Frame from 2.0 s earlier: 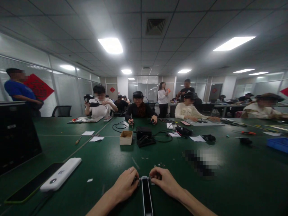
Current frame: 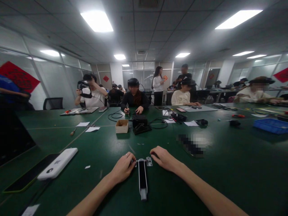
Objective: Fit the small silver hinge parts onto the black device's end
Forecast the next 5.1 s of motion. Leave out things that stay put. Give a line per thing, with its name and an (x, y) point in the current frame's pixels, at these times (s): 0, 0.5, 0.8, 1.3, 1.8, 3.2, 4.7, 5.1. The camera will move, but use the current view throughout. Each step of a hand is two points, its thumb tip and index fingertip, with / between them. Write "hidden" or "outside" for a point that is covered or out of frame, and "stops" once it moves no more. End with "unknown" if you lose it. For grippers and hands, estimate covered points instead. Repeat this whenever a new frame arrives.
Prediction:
right hand: (152, 155)/(150, 155) (148, 161)/(147, 160) (148, 162)/(147, 161) (148, 159)/(147, 161) (148, 162)/(147, 161) (171, 141)/(177, 137) (157, 149)/(155, 146) (157, 149)/(155, 148)

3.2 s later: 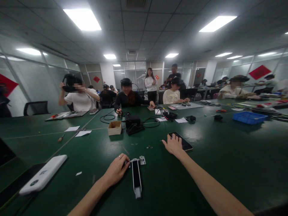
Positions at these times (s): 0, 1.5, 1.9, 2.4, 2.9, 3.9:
right hand: (163, 139)/(169, 135) (150, 148)/(148, 145) (150, 148)/(148, 147) (149, 149)/(148, 149) (139, 157)/(138, 158) (139, 160)/(138, 160)

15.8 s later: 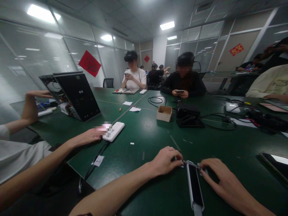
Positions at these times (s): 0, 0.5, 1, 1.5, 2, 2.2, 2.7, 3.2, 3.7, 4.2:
left hand: (184, 165)/(183, 161) (181, 161)/(183, 159) (180, 160)/(182, 158) (180, 161)/(181, 160) (181, 161)/(183, 161) stops

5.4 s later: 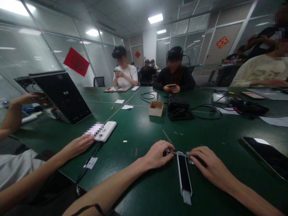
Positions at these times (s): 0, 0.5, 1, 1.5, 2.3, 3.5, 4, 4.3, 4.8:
black and silver device with hinged mounting plate: (184, 173) (184, 173) (184, 173) (183, 172) (181, 175) (215, 123) stops
left hand: (172, 155)/(174, 151) (172, 155)/(175, 151) (173, 154)/(175, 151) (171, 152)/(174, 149) (168, 148)/(172, 146) (169, 149)/(172, 148) (168, 152)/(173, 151) stops
right hand: (192, 158)/(188, 156) (192, 158)/(188, 156) (193, 157)/(189, 155) (195, 155)/(189, 154) (175, 174)/(173, 171) (218, 126)/(215, 120) (215, 125)/(211, 120) unknown

